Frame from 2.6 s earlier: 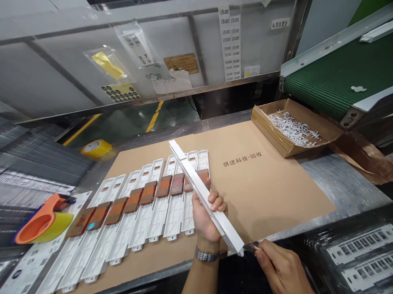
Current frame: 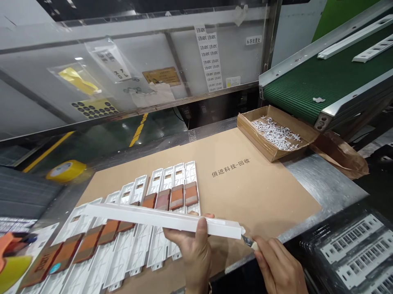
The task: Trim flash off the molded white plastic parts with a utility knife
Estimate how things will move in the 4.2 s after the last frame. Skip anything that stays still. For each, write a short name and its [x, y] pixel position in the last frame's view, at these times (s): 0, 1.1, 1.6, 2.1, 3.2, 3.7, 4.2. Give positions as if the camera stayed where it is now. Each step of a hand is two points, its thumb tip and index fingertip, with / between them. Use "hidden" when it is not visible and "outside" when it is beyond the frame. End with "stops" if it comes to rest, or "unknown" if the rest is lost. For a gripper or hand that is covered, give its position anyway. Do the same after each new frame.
long white plastic part: [169, 220] [139, 246] [202, 226] [195, 210] [191, 205] [193, 204] hidden
small utility knife: [252, 243] [250, 225] [294, 217] [292, 221] [239, 257] [238, 258] hidden
left hand: [200, 217]/[173, 214] [223, 227]/[182, 231] [198, 240]/[210, 229] [157, 237]/[185, 212] [202, 207]/[192, 194] [204, 208]/[191, 195] unknown
right hand: [259, 253]/[252, 238] [236, 238]/[242, 232] [276, 211]/[271, 200] [267, 220]/[262, 217] [240, 255]/[251, 274] [238, 256]/[249, 276] [248, 268]/[255, 286]

